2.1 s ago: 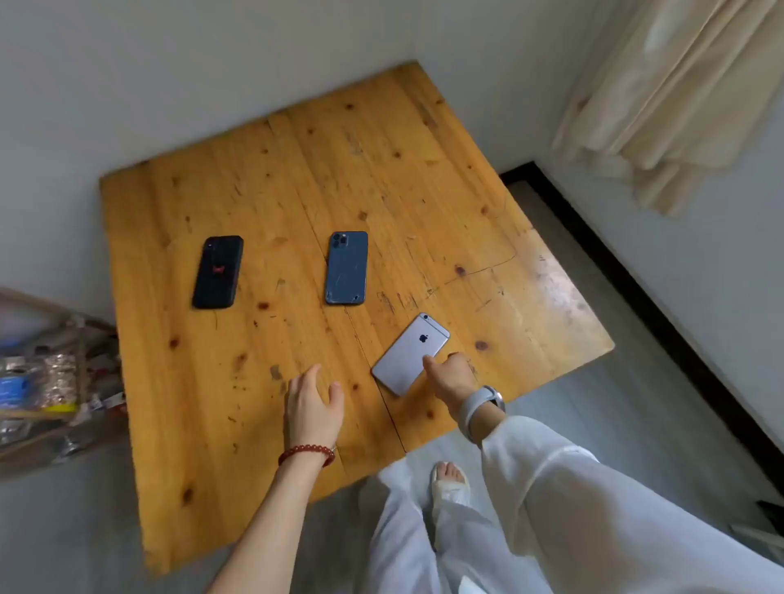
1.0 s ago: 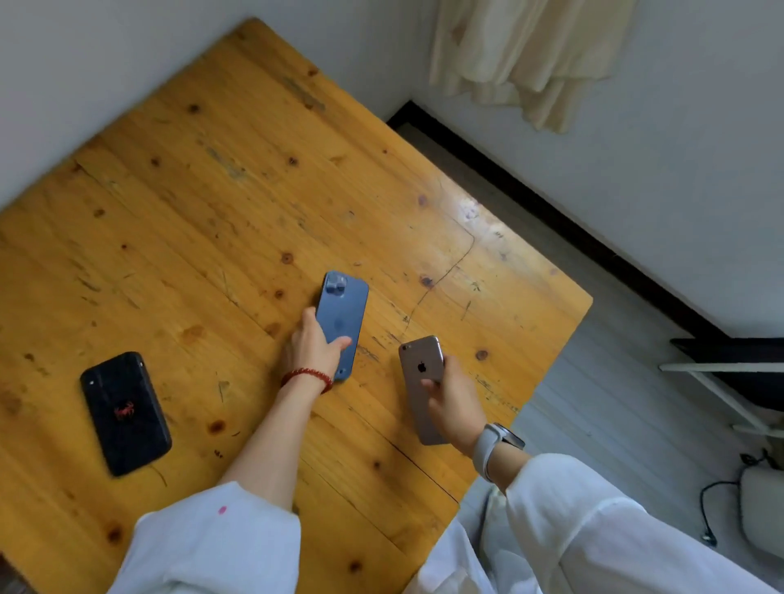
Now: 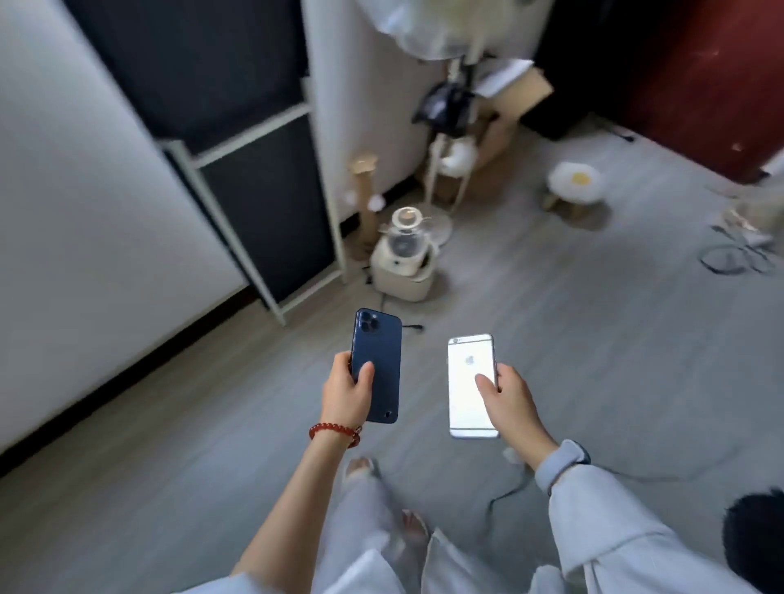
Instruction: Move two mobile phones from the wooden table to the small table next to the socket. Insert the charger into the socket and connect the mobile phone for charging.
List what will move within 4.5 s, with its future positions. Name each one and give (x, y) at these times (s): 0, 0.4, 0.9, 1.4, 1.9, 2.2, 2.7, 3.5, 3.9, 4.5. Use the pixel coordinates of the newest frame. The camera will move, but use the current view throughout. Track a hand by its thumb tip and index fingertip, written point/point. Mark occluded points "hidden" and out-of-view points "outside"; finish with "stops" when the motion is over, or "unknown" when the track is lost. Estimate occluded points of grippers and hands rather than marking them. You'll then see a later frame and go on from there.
dark blue phone: (376, 365) (526, 210) (670, 134) outside outside outside outside outside outside outside
silver phone: (472, 386) (594, 259) (720, 173) outside outside outside outside outside outside outside
left hand: (366, 361)/(364, 362) (511, 218)/(505, 219) (653, 146)/(644, 148) outside outside outside outside outside outside outside
right hand: (479, 376)/(479, 378) (600, 261)/(603, 266) (720, 184)/(727, 179) outside outside outside outside outside outside outside

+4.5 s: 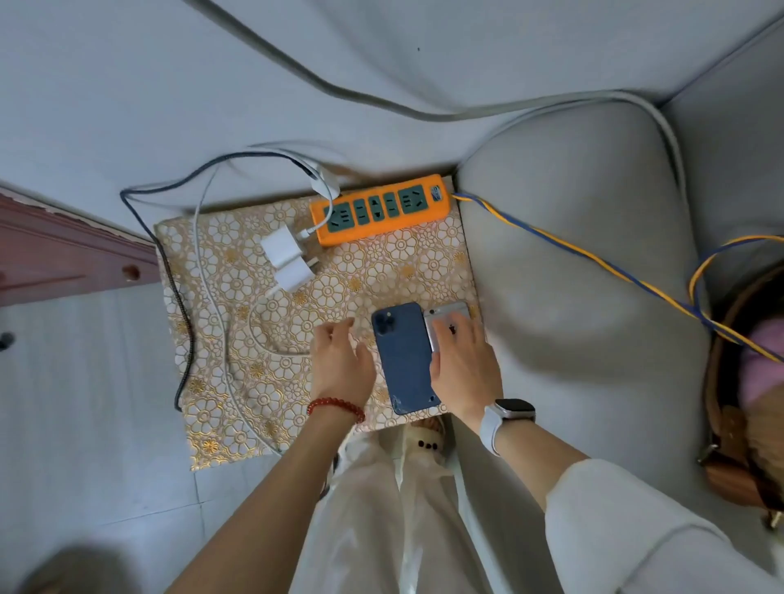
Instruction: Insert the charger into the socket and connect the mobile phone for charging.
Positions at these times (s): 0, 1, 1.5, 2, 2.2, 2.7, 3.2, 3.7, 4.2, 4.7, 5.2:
silver phone: (450, 333) (455, 352) stops
white charger with white cable: (294, 276) (330, 258) (402, 226) (409, 190) (407, 189) (419, 193) (410, 193) (409, 196) (408, 198) (411, 204) (414, 208)
left hand: (358, 342)/(349, 316) (324, 261)/(326, 286) (318, 286)/(327, 295) (285, 218)/(302, 225) (296, 206)/(311, 217) (308, 207)/(321, 215) (298, 206)/(315, 215) (327, 293)/(331, 293) (348, 422)/(351, 429) (342, 392)/(348, 371) (319, 432)/(341, 439)
right hand: (437, 349)/(435, 318) (332, 299)/(334, 237) (403, 244)/(402, 208) (415, 213)/(403, 174) (408, 207)/(404, 173) (435, 209)/(410, 180) (406, 205)/(395, 172) (409, 220)/(418, 171) (387, 470)/(372, 434) (422, 381)/(405, 395) (390, 502)/(393, 508)

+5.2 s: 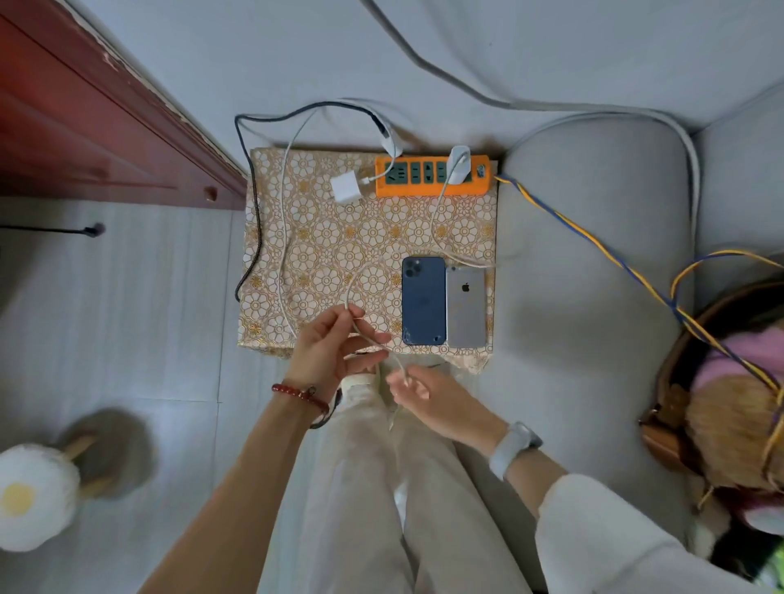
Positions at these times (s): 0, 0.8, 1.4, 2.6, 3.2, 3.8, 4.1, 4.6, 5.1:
silver phone: (467, 306) (467, 306) (465, 305) (463, 315) (443, 323) (396, 292) (398, 291) (399, 292) (404, 296)
left hand: (350, 313)/(366, 317) (356, 408)/(370, 405) (405, 326)/(407, 312) (444, 319)/(440, 310) (432, 317)/(425, 310) (384, 292)/(387, 292) (386, 290)/(391, 291) (387, 292)/(392, 293) (393, 296)/(395, 295)
right hand: (388, 380)/(388, 392) (485, 345)/(474, 350) (481, 314)/(475, 317) (484, 303)/(465, 303) (478, 314)/(458, 314) (434, 342)/(418, 363) (434, 337)/(421, 361) (439, 332)/(424, 358) (436, 338)/(426, 367)

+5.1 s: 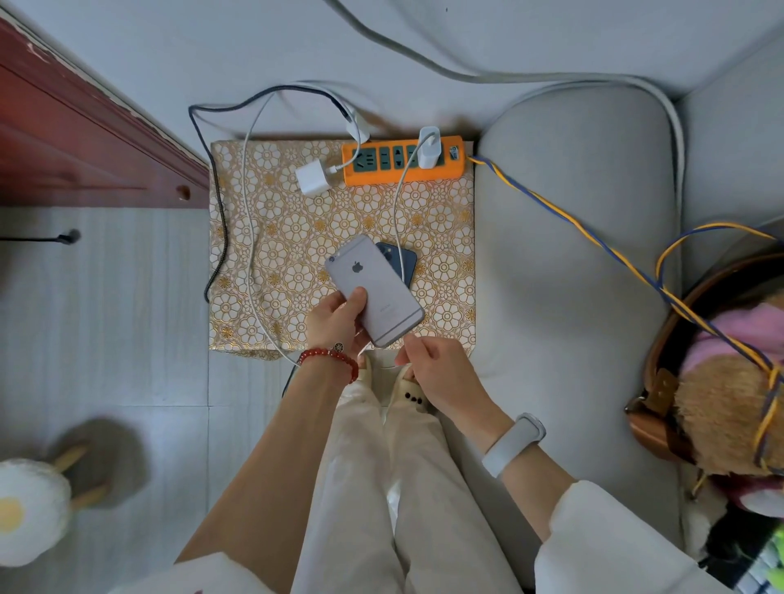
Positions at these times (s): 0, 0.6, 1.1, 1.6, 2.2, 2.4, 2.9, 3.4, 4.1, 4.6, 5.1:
dark blue phone: (398, 266) (398, 266) (398, 266) (380, 279) (388, 290) stops
silver phone: (375, 290) (396, 330) (448, 306) (449, 297) (453, 293) (453, 293) (449, 290) (444, 291) (445, 292) (442, 288) (443, 277)
white charger with white cable: (312, 179) (312, 179) (312, 179) (312, 179) (312, 179) (312, 179) (321, 181) (357, 207) (390, 133) (397, 141) (399, 143)
left hand: (362, 291)/(365, 289) (381, 332)/(384, 324) (367, 316)/(362, 300) (374, 325)/(359, 305) (326, 304)/(326, 297) (316, 277)/(311, 264) (329, 198)/(311, 161) (360, 207)/(356, 195) (396, 152)/(392, 130) (404, 150)/(390, 121) (410, 156)/(393, 129)
right hand: (407, 333)/(396, 365) (430, 329)/(431, 314) (459, 294)/(464, 293) (438, 334)/(427, 291) (423, 332)/(415, 328) (446, 323)/(437, 314) (443, 308)/(441, 281) (445, 297)/(439, 265) (445, 284)/(453, 249) (441, 288)/(452, 249) (440, 291)/(444, 251)

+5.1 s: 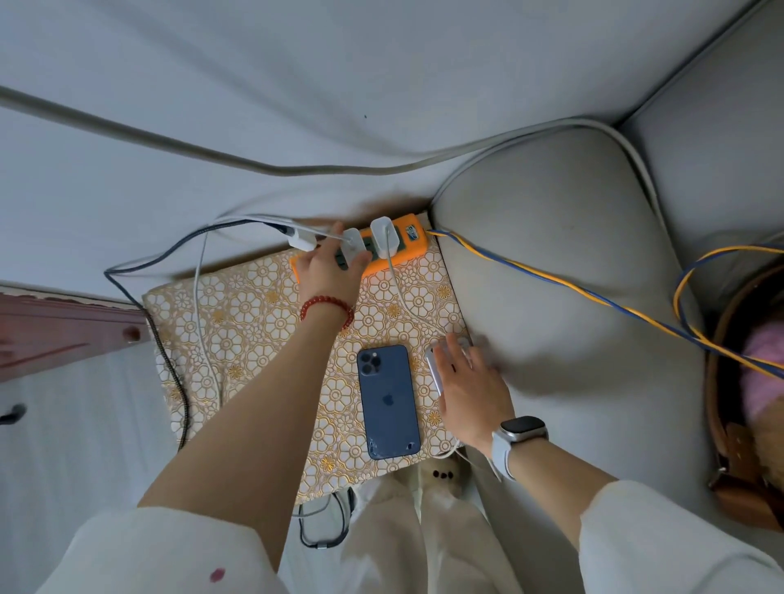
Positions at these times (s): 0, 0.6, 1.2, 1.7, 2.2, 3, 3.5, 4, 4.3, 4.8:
silver phone: (443, 371) (451, 392) (460, 419) stops
white charger with white cable: (352, 245) (350, 250) (318, 259) (321, 265) (309, 278) (301, 319) (322, 312) (293, 396) (333, 296) (333, 304)
left hand: (368, 254)/(341, 228) (283, 258)/(294, 231) (227, 295)/(224, 275) (209, 400)/(217, 394) (114, 400)/(132, 385) (27, 526)/(85, 519) (308, 547)/(327, 551) outside (255, 593)/(283, 587) (246, 563)/(275, 575)
right hand: (444, 386)/(434, 339) (400, 341)/(388, 314) (308, 333)/(290, 326) (316, 303)/(309, 301) (217, 473)/(210, 485) (291, 576)/(267, 548) (451, 324)/(403, 350) (366, 506)/(328, 561) (437, 417)/(429, 430) outside

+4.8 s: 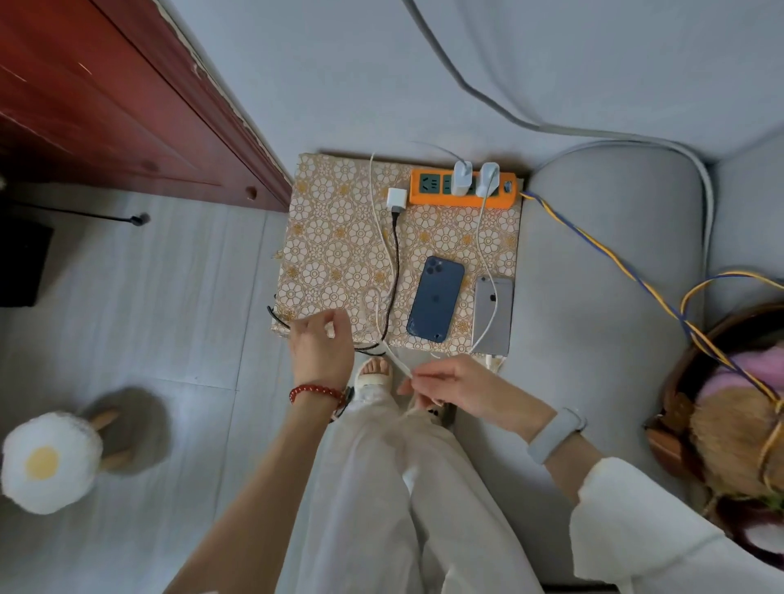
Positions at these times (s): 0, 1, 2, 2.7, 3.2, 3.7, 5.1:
dark blue phone: (435, 299) (435, 299) (439, 307) (404, 269) (408, 263) (412, 264) (452, 307)
left hand: (342, 310)/(349, 331) (394, 398)/(393, 394) (425, 312)/(424, 311) (394, 280)/(397, 278) (399, 273)/(401, 272) (402, 276)/(404, 273) (436, 318)/(435, 314)
right hand: (413, 384)/(397, 392) (490, 329)/(475, 329) (479, 318)/(470, 309) (439, 317)/(429, 326) (441, 307)/(432, 320) (445, 309)/(436, 323) (486, 356)/(474, 335)

